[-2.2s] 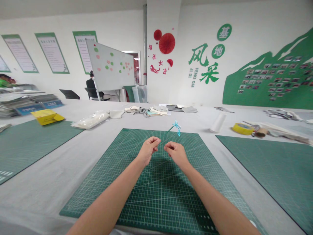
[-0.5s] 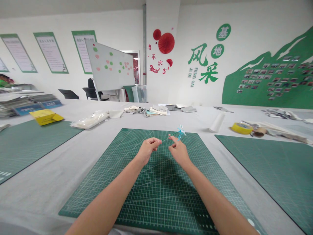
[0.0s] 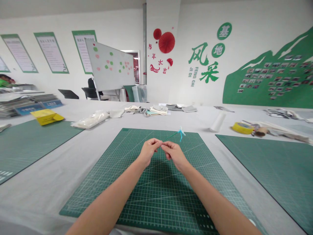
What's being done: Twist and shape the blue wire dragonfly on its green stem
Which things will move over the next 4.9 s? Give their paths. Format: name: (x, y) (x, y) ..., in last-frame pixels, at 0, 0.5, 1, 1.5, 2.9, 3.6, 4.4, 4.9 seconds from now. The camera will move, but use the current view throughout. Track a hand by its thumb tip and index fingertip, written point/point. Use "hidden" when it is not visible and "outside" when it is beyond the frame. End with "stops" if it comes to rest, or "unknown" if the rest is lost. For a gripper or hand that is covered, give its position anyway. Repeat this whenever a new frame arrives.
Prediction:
blue wire dragonfly on green stem: (180, 133) (181, 134) (177, 131) (179, 132) (171, 126) stops
right hand: (162, 145)/(160, 146) (163, 145)/(163, 145) (165, 145)/(164, 148) (164, 145)/(165, 149) (171, 146)/(170, 148) (180, 144)/(175, 137) (163, 145)/(163, 150) (167, 143)/(166, 147)

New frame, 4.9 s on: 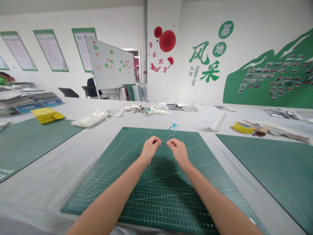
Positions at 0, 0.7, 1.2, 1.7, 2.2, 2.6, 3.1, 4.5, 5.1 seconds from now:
blue wire dragonfly on green stem: (174, 125) (178, 126) (177, 129) (181, 148) (186, 171) (188, 142) (183, 139) (191, 147) (183, 141)
left hand: (162, 141)/(161, 144) (164, 143)/(165, 144) (161, 142)/(162, 143) (162, 144)/(164, 145) (165, 150)/(167, 152) (163, 143)/(163, 143) (160, 141)/(161, 142) (164, 144)/(165, 145) (160, 142)/(161, 143)
right hand: (168, 142)/(166, 146) (166, 141)/(165, 143) (166, 144)/(164, 147) (170, 142)/(167, 143) (172, 144)/(172, 146) (166, 146)/(168, 148) (162, 149)/(162, 153) (168, 144)/(169, 146) (164, 147)/(162, 152)

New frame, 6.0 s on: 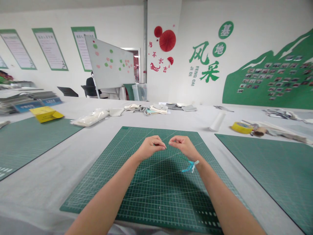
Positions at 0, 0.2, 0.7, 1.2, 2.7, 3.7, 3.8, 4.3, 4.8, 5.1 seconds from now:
blue wire dragonfly on green stem: (191, 165) (190, 147) (182, 140) hidden (181, 141) (192, 160) (193, 152) (190, 147) (181, 139) (183, 140)
left hand: (165, 148)/(167, 149) (163, 144)/(164, 144) (159, 141)/(160, 142) (162, 144)/(164, 146) (158, 141)/(160, 142) (165, 147)/(166, 147) (165, 146)/(166, 146) (164, 143)/(165, 144) (160, 142)/(162, 144) (160, 143)/(162, 146)
right hand: (170, 143)/(170, 145) (167, 144)/(168, 146) (163, 147)/(162, 152) (168, 143)/(164, 145) (163, 146)/(162, 150) (169, 143)/(170, 145) (167, 144)/(169, 146) (164, 148)/(169, 148) (162, 147)/(162, 152) (164, 146)/(162, 149)

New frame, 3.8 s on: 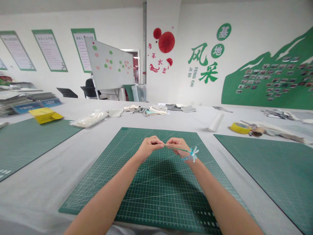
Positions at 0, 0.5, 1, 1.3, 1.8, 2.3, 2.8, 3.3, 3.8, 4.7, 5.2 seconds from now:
blue wire dragonfly on green stem: (191, 153) (189, 148) (180, 139) (181, 141) (184, 165) (192, 162) (180, 138) (183, 152) (186, 170) (181, 135) (182, 150)
left hand: (164, 146)/(165, 147) (163, 144)/(164, 145) (159, 143)/(161, 144) (159, 144)/(161, 146) (163, 148)/(165, 151) (165, 148)/(166, 149) (157, 141)/(158, 142) (160, 145)/(163, 146) (164, 150)/(166, 153) (158, 139)/(159, 139) (159, 143)/(162, 144)
right hand: (166, 145)/(168, 146) (163, 149)/(167, 149) (161, 148)/(161, 153) (163, 146)/(161, 150) (168, 142)/(167, 144) (167, 145)/(168, 147) (160, 148)/(161, 151) (166, 143)/(164, 146) (167, 144)/(168, 147) (162, 146)/(163, 149) (165, 143)/(164, 146)

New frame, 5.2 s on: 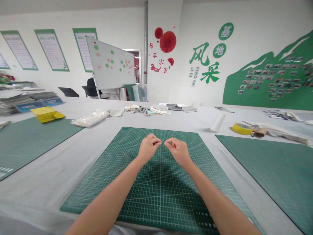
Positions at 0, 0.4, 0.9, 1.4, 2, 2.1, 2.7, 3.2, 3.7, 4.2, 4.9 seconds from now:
blue wire dragonfly on green stem: (183, 150) (184, 163) (193, 163) (186, 138) (187, 150) (187, 153) (189, 167) (192, 154) (185, 137) (179, 141) (184, 164)
left hand: (161, 143)/(163, 144) (164, 147)/(167, 150) (166, 147)/(167, 148) (160, 139)/(161, 140) (161, 143)/(163, 145) (162, 145)/(164, 147) (167, 150)/(168, 151) (164, 144)/(165, 145) (159, 138)/(160, 138) (157, 140)/(159, 141) (164, 148)/(166, 151)

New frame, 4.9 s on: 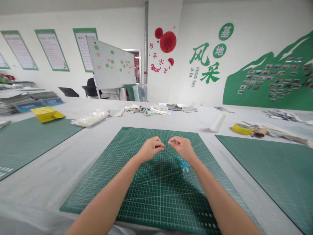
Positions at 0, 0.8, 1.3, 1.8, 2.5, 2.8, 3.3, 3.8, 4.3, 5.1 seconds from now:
blue wire dragonfly on green stem: (183, 164) (185, 138) (183, 144) (186, 154) (191, 169) (190, 147) (183, 140) (187, 154) (192, 170) (184, 142)
left hand: (164, 148)/(166, 151) (160, 140)/(160, 140) (159, 141)/(161, 143) (164, 147)/(166, 149) (166, 150)/(168, 151) (162, 142)/(163, 143) (159, 139)/(160, 140) (163, 146)/(165, 148) (166, 150)/(168, 151) (159, 140)/(160, 141)
right hand: (170, 142)/(169, 145) (164, 145)/(165, 148) (163, 147)/(162, 150) (169, 142)/(168, 144) (170, 145)/(171, 146) (167, 145)/(169, 147) (161, 148)/(161, 150) (168, 143)/(167, 145) (171, 144)/(171, 146) (162, 149)/(161, 151)

